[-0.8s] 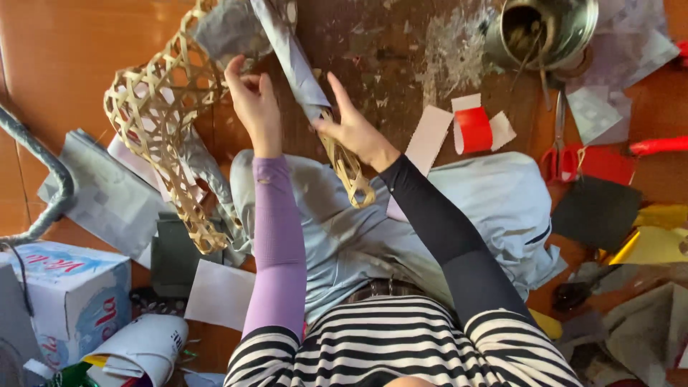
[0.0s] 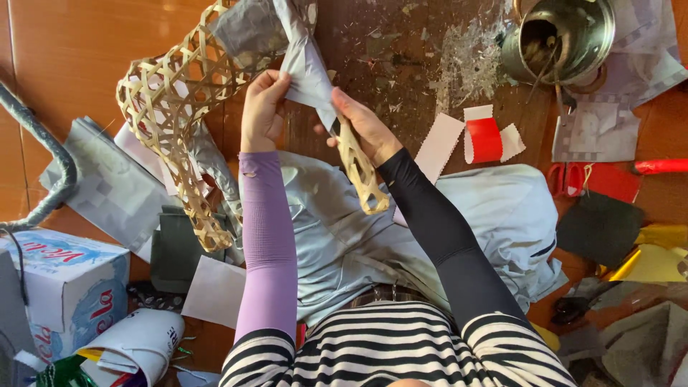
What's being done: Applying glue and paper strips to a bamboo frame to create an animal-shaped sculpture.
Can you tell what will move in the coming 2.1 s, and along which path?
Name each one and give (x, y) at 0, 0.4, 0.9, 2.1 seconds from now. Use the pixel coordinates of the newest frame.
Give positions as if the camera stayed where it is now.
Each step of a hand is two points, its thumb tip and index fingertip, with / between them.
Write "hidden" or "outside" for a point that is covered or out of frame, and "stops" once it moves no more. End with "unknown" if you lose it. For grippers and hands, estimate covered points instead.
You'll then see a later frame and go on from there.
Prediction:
woven bamboo animal frame: (210, 75) (212, 73) (230, 71) (225, 82)
thin glue brush: (544, 67) (544, 67) (544, 67) (380, 112)
pale grey paper strip: (307, 77) (308, 75) (316, 68) (327, 89)
left hand: (285, 72)/(286, 78) (299, 81)/(270, 56) (333, 82)/(293, 51) (314, 78)/(303, 69)
right hand: (338, 89)/(319, 95) (328, 97)/(319, 103) (382, 114)/(384, 89) (407, 150)/(402, 129)

